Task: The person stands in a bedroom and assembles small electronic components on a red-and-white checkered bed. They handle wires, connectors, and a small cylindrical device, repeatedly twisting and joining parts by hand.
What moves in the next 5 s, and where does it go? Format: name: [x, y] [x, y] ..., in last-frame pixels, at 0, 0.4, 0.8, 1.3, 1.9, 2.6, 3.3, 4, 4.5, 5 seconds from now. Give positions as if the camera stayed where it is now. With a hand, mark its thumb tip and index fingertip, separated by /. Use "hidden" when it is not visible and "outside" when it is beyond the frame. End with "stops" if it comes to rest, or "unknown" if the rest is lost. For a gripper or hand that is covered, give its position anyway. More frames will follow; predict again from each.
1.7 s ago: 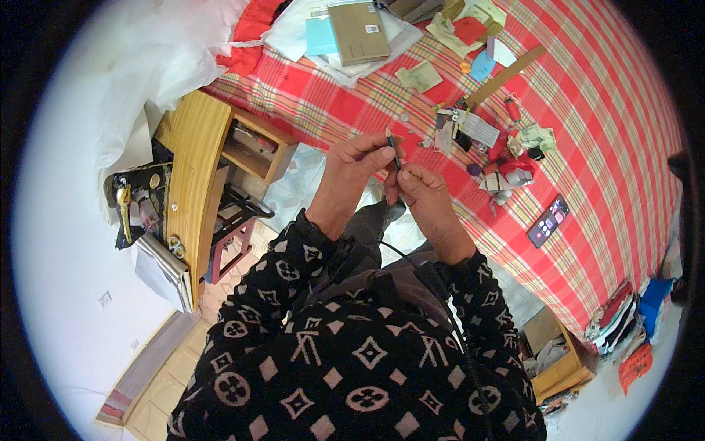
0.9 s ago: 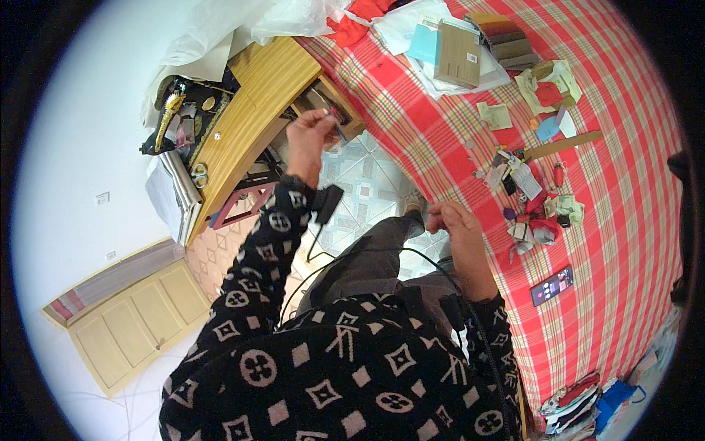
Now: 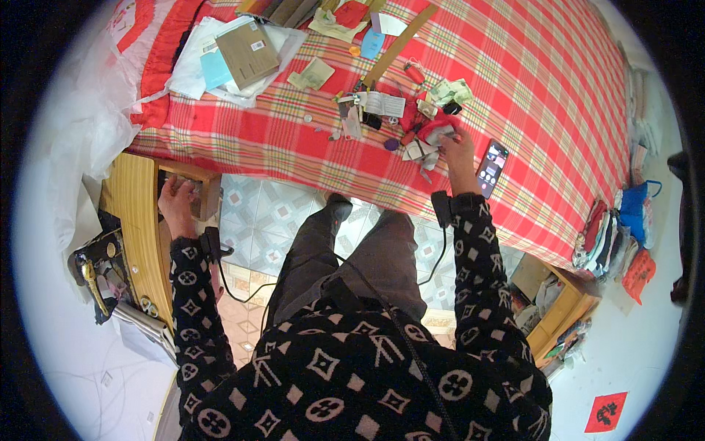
red cloth strip with white patch: [433, 132] [454, 114] [447, 123] [478, 99] [480, 74] stops
red and black screwdriver: hidden hidden hidden hidden [423, 127] [396, 157] [351, 206] [336, 230] [330, 217] [218, 190]
left hand: [186, 183]/[179, 175] [195, 225]/[189, 214] [243, 245]/[235, 233] [280, 260]/[273, 248] [303, 270]/[294, 257] [322, 265]/[312, 250] [388, 258]/[357, 224] [349, 281]/[352, 263] [335, 250]/[334, 247] [195, 201]/[190, 197]
right hand: [443, 136]/[447, 127] [469, 115]/[469, 111] [460, 126]/[469, 115] [488, 100]/[490, 90] [465, 106]/[466, 92] [442, 143]/[445, 103] [376, 250]/[346, 216] [345, 222]/[339, 226] [327, 173]/[327, 181] [414, 164]/[410, 167]

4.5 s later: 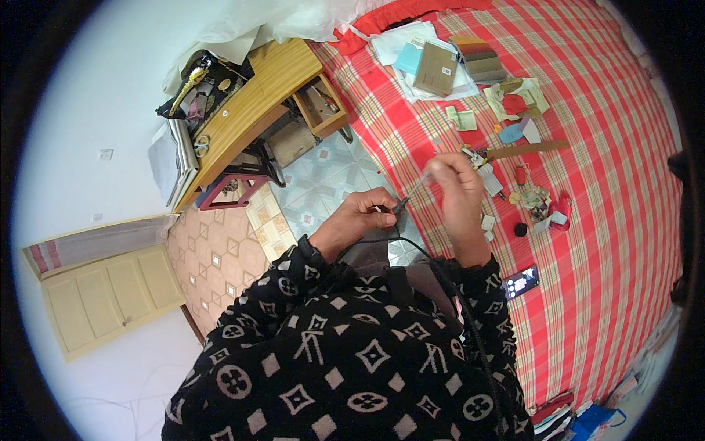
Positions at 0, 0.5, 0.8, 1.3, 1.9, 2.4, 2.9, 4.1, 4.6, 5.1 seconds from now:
red and black screwdriver: [402, 204] [338, 128] [316, 104] hidden hidden hidden hidden hidden hidden hidden
wooden ruler: [529, 149] [529, 149] [529, 149] [529, 149] [539, 159] [528, 176] [550, 148] stops
white printed paper slip: [490, 181] [490, 181] [490, 181] [490, 181] [490, 181] [490, 181] [490, 181] [538, 236] [545, 245] [545, 245]
white thread spool: [486, 238] [486, 238] [486, 238] [486, 238] [486, 238] [486, 238] [486, 238] [486, 238] [486, 238] [501, 235]
left hand: [395, 215]/[395, 215] [317, 119]/[314, 114] [320, 113]/[318, 114] [323, 107]/[325, 104] [314, 143]/[318, 134] [341, 172]/[347, 163] [354, 179]/[360, 170] [363, 166]/[371, 159] [368, 166]/[375, 158] [370, 166]/[378, 158]
right hand: [439, 162]/[434, 167] [477, 224]/[473, 224] [466, 243]/[463, 243] [488, 192]/[501, 182] [501, 166]/[510, 167] [500, 200]/[508, 199] [487, 192]/[502, 184] [528, 242]/[526, 240] [518, 241]/[520, 241] [498, 239]/[508, 233]

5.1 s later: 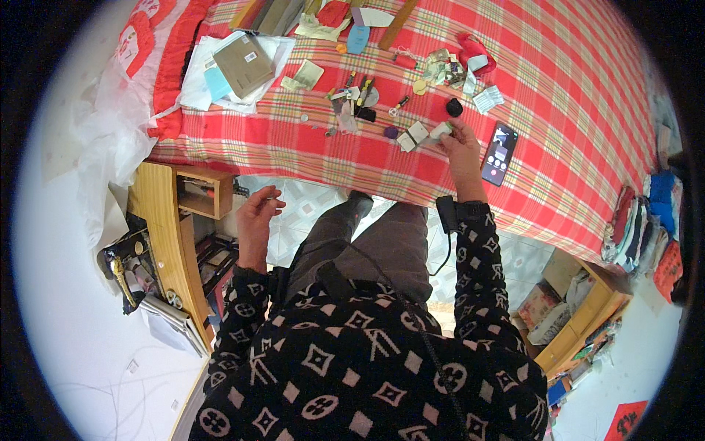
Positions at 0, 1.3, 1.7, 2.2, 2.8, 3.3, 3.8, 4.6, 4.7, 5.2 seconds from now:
white thread spool: [441, 131] [376, 131] [359, 146] [370, 189] [380, 204] [372, 209] [405, 201] [435, 123] [440, 110] [455, 64]
small grey strip: hidden [399, 138] [438, 129] hidden hidden hidden hidden hidden hidden hidden
black thread spool: [454, 107] [454, 107] [454, 107] [449, 106] [435, 104] [428, 114] [446, 91] stops
red thread spool: [404, 61] [404, 61] [404, 61] [404, 61] [404, 61] [404, 61] [404, 61] [420, 69] [423, 71] [436, 79]
left hand: [274, 201]/[274, 187] [373, 140]/[374, 118] [348, 155]/[353, 134] [361, 197]/[362, 180] [375, 216]/[370, 197] [368, 221]/[363, 202] [395, 207]/[386, 194] [362, 233]/[356, 221] [362, 231]/[355, 219] [365, 222]/[359, 209]
right hand: [443, 136]/[446, 120] [412, 145]/[406, 136] [436, 126]/[427, 124] [451, 120]/[456, 101] [445, 113]/[427, 93] [441, 123]/[423, 106] [421, 204]/[400, 181] [391, 69]/[387, 58] [394, 70]/[387, 56] [447, 75]/[432, 60]

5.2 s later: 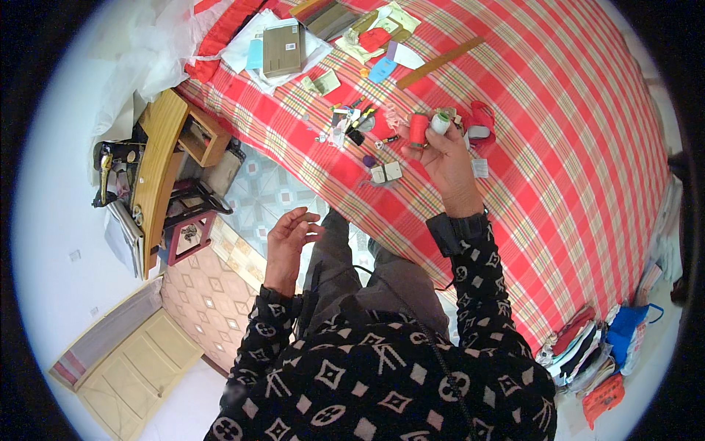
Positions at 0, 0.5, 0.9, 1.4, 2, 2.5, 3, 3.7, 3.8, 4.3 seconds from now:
white thread spool: [441, 122] [417, 164] [468, 163] [503, 170] [495, 193] [457, 202] [445, 222] [411, 198] [419, 202] [446, 224]
red thread spool: [419, 129] [398, 189] [449, 182] [486, 178] [476, 204] [431, 194] [372, 173] [342, 159] [334, 154] [331, 135]
tangled pale string: [392, 117] [373, 182] [373, 180] [406, 178] [386, 171] [373, 177] [359, 183] [375, 195] [382, 196] [397, 205]
left hand: [306, 223]/[308, 210] [374, 198]/[373, 160] [364, 185]/[369, 185] [346, 183]/[349, 181] [315, 149]/[317, 144] [411, 186]/[416, 174] [368, 171]/[391, 161] [342, 150]/[365, 151] [338, 146]/[359, 146] [347, 135]/[365, 136]
right hand: [430, 129]/[425, 112] [418, 175]/[394, 154] [465, 174]/[448, 150] [500, 176]/[489, 155] [481, 205]/[482, 182] [433, 203]/[452, 181] [423, 204]/[434, 203] [385, 182]/[400, 181] [392, 185]/[408, 184] [426, 204]/[439, 205]

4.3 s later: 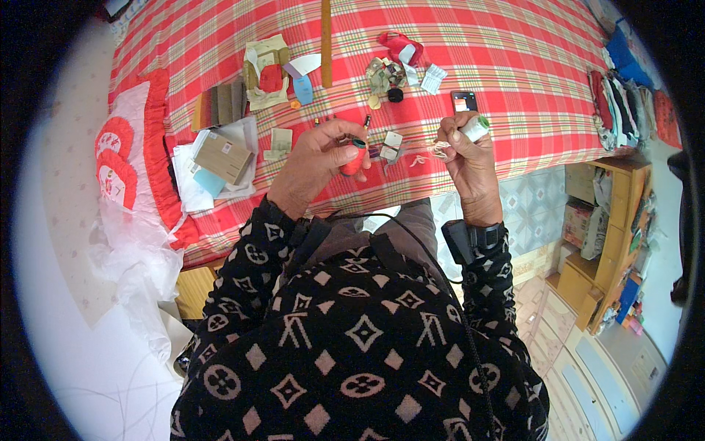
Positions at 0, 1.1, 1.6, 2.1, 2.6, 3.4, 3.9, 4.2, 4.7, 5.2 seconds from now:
white thread spool: [476, 128] [475, 137] [466, 139] [466, 139] [485, 140] [476, 147] [477, 144] [474, 140] [477, 129] [478, 117]
red thread spool: [352, 158] [370, 139] [376, 131] [373, 136] [354, 127] [368, 139] [366, 135] [375, 135] [369, 128] [361, 123]
tangled pale string: [436, 152] [427, 138] [417, 136] [415, 141] [422, 135] [415, 144] [419, 141] [422, 136] [414, 126] [415, 123]
left hand: [357, 147]/[365, 136] [401, 131]/[405, 129] [409, 134]/[411, 139] [406, 139]/[408, 140] [386, 126]/[386, 124] [403, 138]/[405, 139] [400, 133]/[402, 136] [411, 133]/[412, 133] [403, 127]/[404, 128] [394, 122]/[393, 123]
right hand: [451, 131]/[458, 123] [437, 146]/[453, 128] [426, 145]/[437, 129] [428, 145]/[440, 134] [447, 145]/[459, 133] [434, 152]/[447, 139] [437, 149]/[449, 136] [434, 146]/[445, 133] [439, 131]/[452, 117] [438, 122]/[450, 112]

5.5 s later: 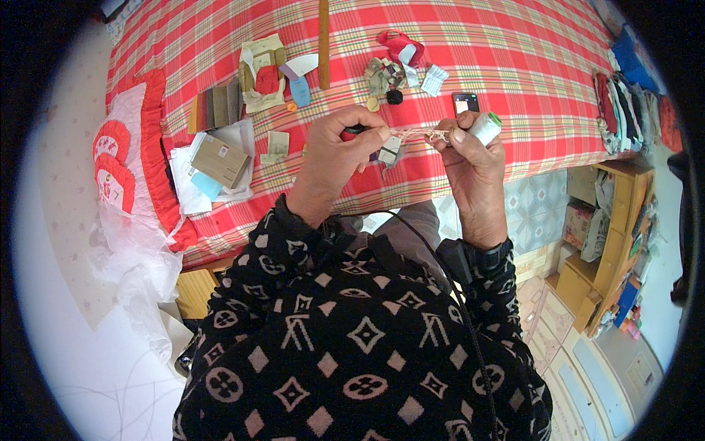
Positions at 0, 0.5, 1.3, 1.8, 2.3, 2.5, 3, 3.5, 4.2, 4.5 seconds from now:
white thread spool: [486, 128] [500, 142] [493, 153] [459, 189] [521, 218] [542, 240] [611, 236] [623, 203] [526, 113] [515, 108]
red thread spool: [351, 133] [340, 129] [374, 143] [379, 148] [371, 178] [379, 185] [398, 180] [426, 172] [374, 181] [386, 197]
tangled pale string: [423, 135] [423, 140] [430, 147] [420, 153] [418, 159] [428, 162] [447, 152] [476, 140] [398, 134] [400, 146]
left hand: [385, 130]/[384, 132] [371, 122]/[376, 121] [409, 151]/[409, 150] [409, 154]/[411, 153] [401, 151]/[402, 152] [407, 152]/[408, 154] [422, 146]/[425, 147] [450, 138]/[450, 141] [375, 137]/[378, 139] [385, 150]/[387, 151]
right hand: [459, 133]/[462, 120] [474, 135]/[473, 127] [458, 137]/[463, 130] [416, 164]/[430, 157] [468, 173]/[476, 164] [487, 184]/[493, 173] [579, 189]/[580, 177] [600, 170]/[599, 162] [500, 108]/[510, 102] [490, 112]/[496, 91]

